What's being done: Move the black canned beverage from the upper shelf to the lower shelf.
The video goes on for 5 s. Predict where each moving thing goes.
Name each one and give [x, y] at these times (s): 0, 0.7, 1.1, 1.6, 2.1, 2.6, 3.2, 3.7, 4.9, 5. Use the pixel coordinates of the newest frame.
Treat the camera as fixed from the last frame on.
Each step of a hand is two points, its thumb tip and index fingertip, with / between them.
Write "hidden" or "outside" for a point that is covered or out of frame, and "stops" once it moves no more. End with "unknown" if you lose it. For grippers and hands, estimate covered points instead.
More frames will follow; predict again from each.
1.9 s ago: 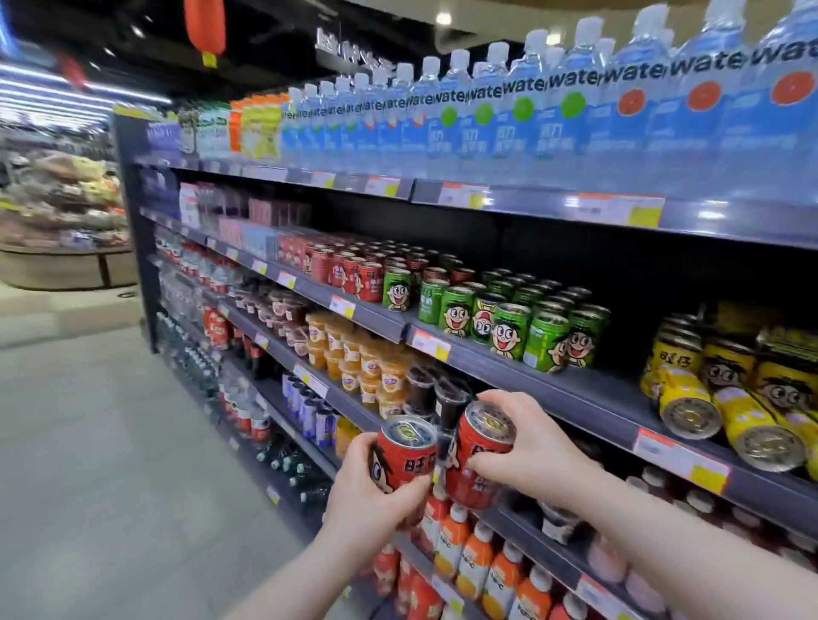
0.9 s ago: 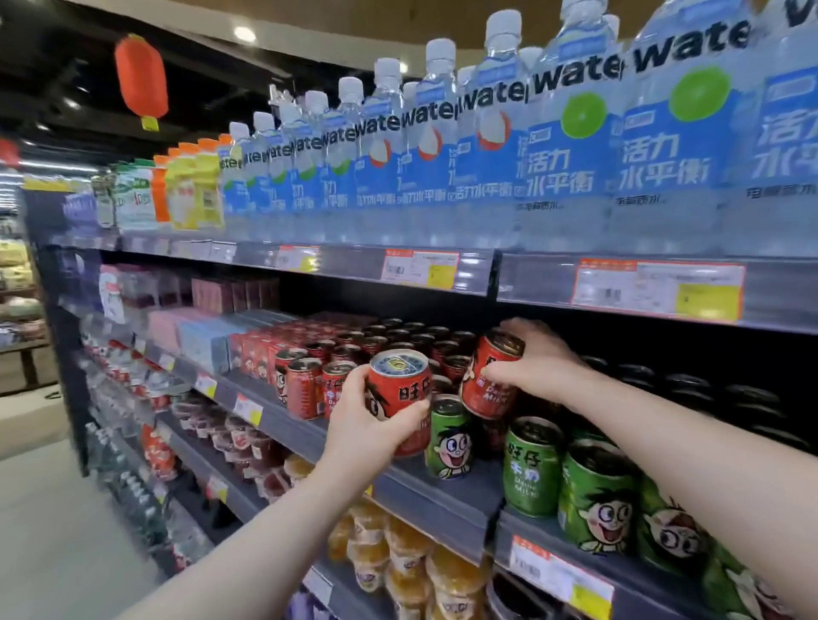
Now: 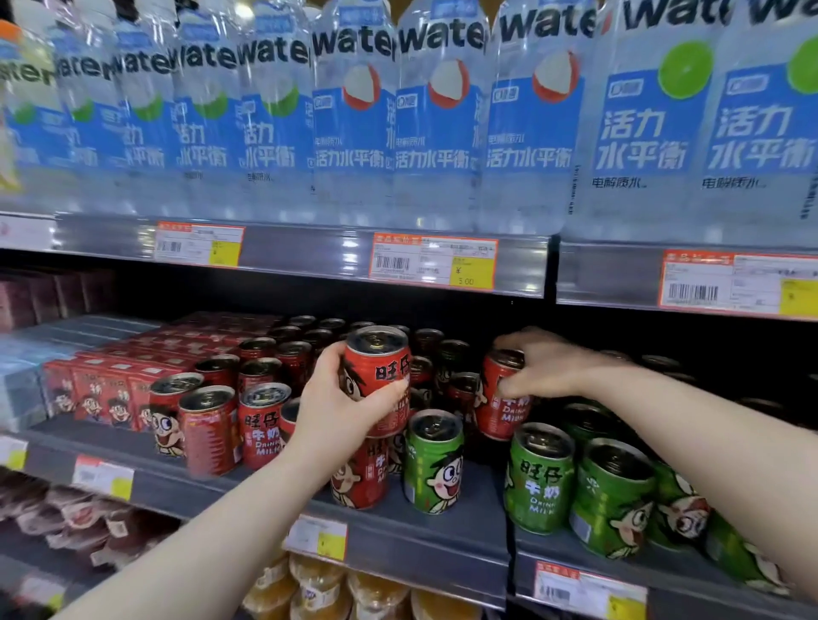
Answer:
red milk can: [376, 380] [374, 383] [405, 395] [457, 461] [472, 458] [459, 462] hidden hidden hidden hidden
green milk can: [433, 461] [434, 463] [463, 425] [540, 386] [524, 410] [525, 413] [525, 413] [525, 413] hidden hidden
left hand: [406, 379]/[364, 337] [404, 382]/[356, 340] [434, 400]/[395, 353] [484, 472]/[442, 422] [501, 441]/[472, 385] [713, 466]/[691, 421] outside outside outside outside
right hand: [495, 391]/[487, 339] [422, 406]/[422, 378] [446, 426]/[441, 363] [525, 391]/[529, 337] [514, 412]/[510, 378] outside outside outside outside outside

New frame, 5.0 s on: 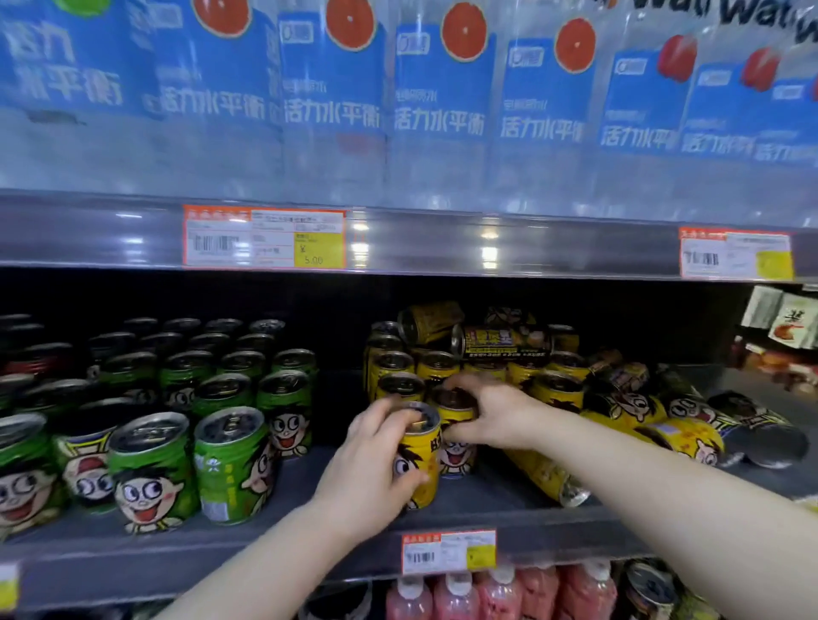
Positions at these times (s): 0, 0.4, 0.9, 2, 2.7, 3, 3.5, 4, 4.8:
yellow milk can: [414, 455] [414, 454] [418, 455] [385, 440] [381, 448] stops
yellow milk can: [454, 431] [453, 418] [454, 395] stops
yellow milk can: [550, 473] [550, 473] [514, 451] [460, 468] [452, 466] [449, 465] [456, 478] [438, 441] [438, 441]
yellow milk can: [613, 428] [613, 428] [613, 428] [591, 452] [508, 455] [508, 455] [529, 455] [526, 471] [524, 477]
yellow milk can: [557, 392] [557, 392] [557, 392] [557, 392] [549, 415] [533, 411] [504, 393] stops
yellow milk can: [684, 441] [684, 441] [684, 441] [684, 441] [684, 441] [684, 441] [668, 452] [644, 453] [566, 456]
left hand: [430, 462]/[423, 399] [425, 464]/[421, 405] [438, 459]/[425, 404] [495, 455]/[466, 429] [491, 493]/[464, 424] [491, 493]/[468, 425] [569, 448]/[494, 369] [561, 455]/[536, 384] [563, 451]/[554, 387]
right hand: [440, 432]/[439, 381] [446, 419]/[442, 366] [524, 483]/[515, 397] [602, 475]/[587, 405] [533, 370]/[542, 360] [512, 394]/[517, 370] [660, 426]/[611, 404] [675, 488]/[631, 409] [603, 406]/[598, 363]

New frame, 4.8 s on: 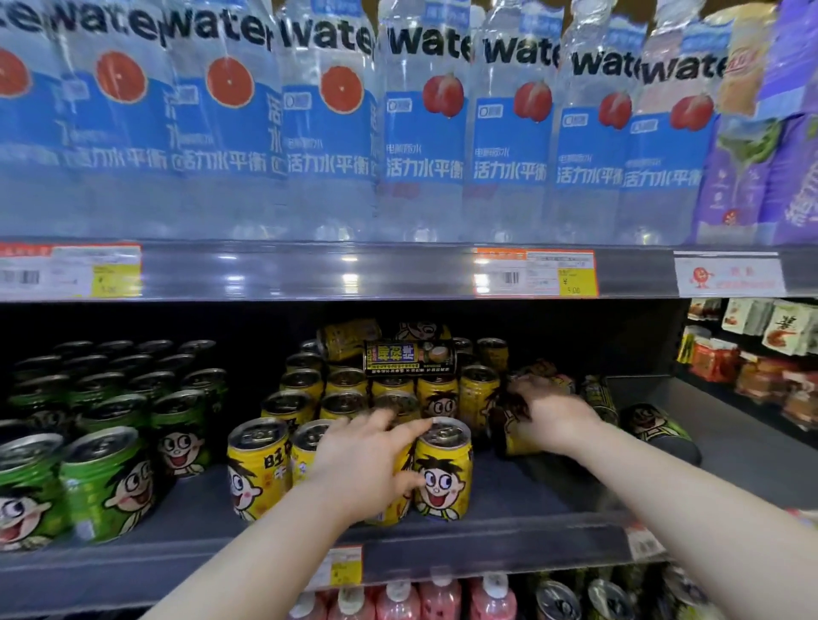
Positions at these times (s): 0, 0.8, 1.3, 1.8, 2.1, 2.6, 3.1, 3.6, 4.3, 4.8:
yellow milk can: [387, 492] [387, 495] [393, 469] [393, 469] [393, 469] [393, 469] [393, 469] [393, 469] [393, 469] hidden
yellow milk can: [521, 424] [485, 425] [457, 435] stops
black coconut drink can with pink band: [409, 357] [409, 357] [417, 356] [453, 356] [511, 353] [564, 429] [540, 433] [537, 432] [706, 611] outside
black coconut drink can: [598, 398] [598, 398] hidden hidden hidden hidden [591, 402] [595, 377] outside outside
left hand: [430, 466]/[433, 402] [429, 466]/[432, 402] [452, 477]/[438, 410] [449, 389]/[418, 345] [522, 387]/[485, 346] [583, 456]/[553, 419] [578, 451]/[537, 419] [570, 448]/[537, 414] [748, 619]/[698, 574] outside
right hand: [499, 420]/[504, 377] [466, 421]/[467, 385] [441, 368]/[448, 328] [466, 351]/[470, 318] [506, 345]/[505, 303] [554, 413]/[535, 370] [592, 370]/[605, 376] [582, 356]/[593, 352] [801, 480]/[797, 444] outside

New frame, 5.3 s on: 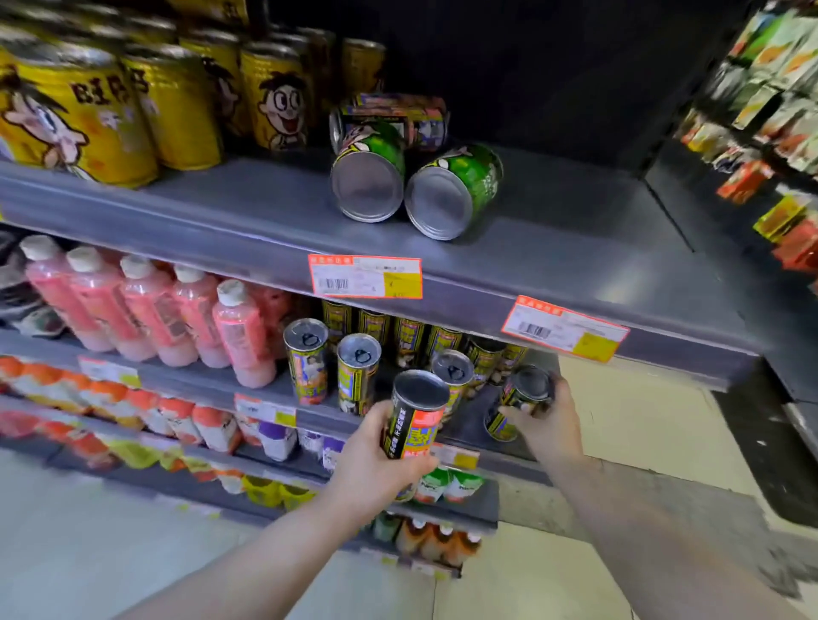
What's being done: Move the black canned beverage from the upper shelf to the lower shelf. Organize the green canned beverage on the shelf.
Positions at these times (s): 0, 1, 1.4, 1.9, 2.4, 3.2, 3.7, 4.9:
black coconut drink can with pink band: [414, 428] [452, 425] [452, 421] [514, 409] [487, 406] [499, 393] [463, 400] [471, 382]
black coconut drink can: [519, 404] [536, 399] [523, 385] [541, 376] stops
left hand: [445, 464]/[418, 415] [482, 458]/[453, 410] [483, 461]/[454, 414] [513, 447]/[488, 394] [452, 398]/[460, 354] [429, 381]/[432, 346] [428, 381]/[431, 345] [402, 108]/[344, 97]
right hand: [500, 412]/[529, 378] [538, 415]/[565, 386] [510, 387]/[537, 353] [490, 432]/[514, 383] [462, 433]/[486, 397] [502, 420]/[528, 381] [447, 423]/[472, 390] [468, 100]/[519, 164]

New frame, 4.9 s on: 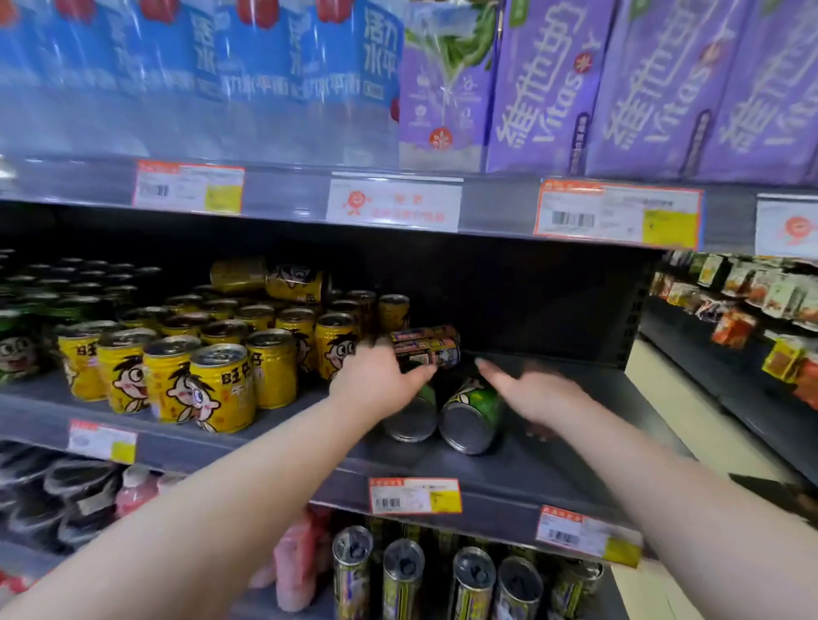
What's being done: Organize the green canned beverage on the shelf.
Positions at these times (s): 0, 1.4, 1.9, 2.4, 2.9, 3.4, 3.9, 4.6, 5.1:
green milk can: [410, 409] outside outside outside outside outside outside outside hidden
green milk can: [472, 413] outside outside outside [37, 349] [41, 341] stops
left hand: [432, 363]/[389, 351] outside outside outside outside outside outside outside outside/[20, 306]
right hand: [476, 358]/[519, 384] outside outside outside/[10, 312] [1, 361]/[72, 305] outside outside outside [9, 377]/[57, 315]

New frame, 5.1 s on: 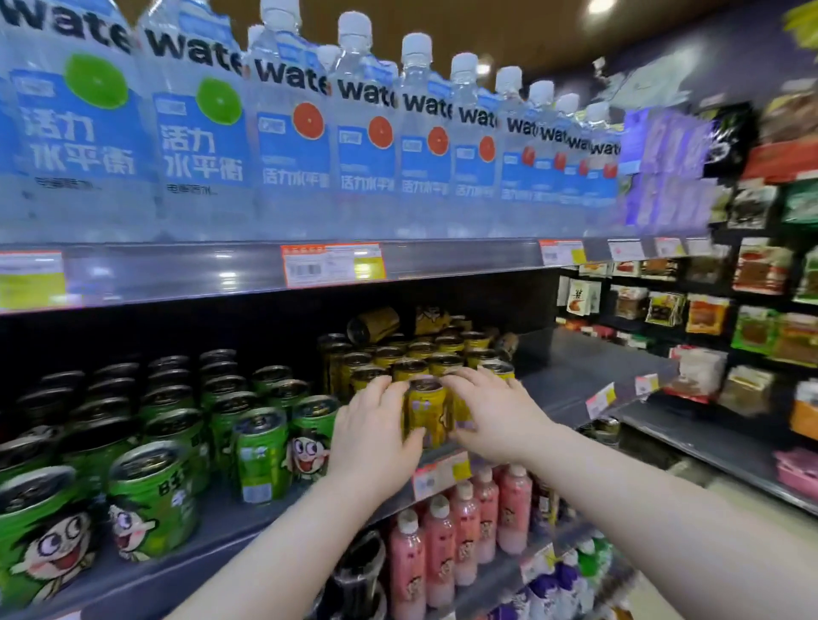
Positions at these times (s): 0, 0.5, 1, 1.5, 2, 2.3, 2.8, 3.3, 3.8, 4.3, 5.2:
yellow milk can: [373, 325] [373, 325] [373, 325] [381, 323] [389, 320] [435, 307] [523, 333] [520, 382] stops
yellow milk can: [431, 320] [431, 320] [431, 320] [432, 318] [432, 316] [487, 308] [541, 346] [535, 370] stops
black coconut drink can: hidden [501, 350] [501, 350] [501, 350] [501, 350] [501, 350] [501, 350] [501, 350] [501, 350] [501, 350] [527, 368]
left hand: [426, 419]/[407, 371] [579, 380]/[556, 345] [453, 332]/[430, 310] [402, 340]/[359, 317] [404, 332]/[372, 306] [453, 318]/[421, 287] [543, 332]/[512, 304] [539, 368]/[506, 345] [539, 375]/[509, 337] [551, 325]/[509, 336] [515, 339]/[495, 322]
right hand: [446, 425]/[435, 368] [583, 379]/[567, 343] [505, 347]/[493, 320] [439, 329]/[436, 291] [437, 329]/[436, 296] [487, 319]/[486, 284] [545, 353]/[525, 319] [543, 377]/[516, 336] [548, 386]/[520, 363] [533, 359]/[515, 353] [557, 358]/[531, 337]

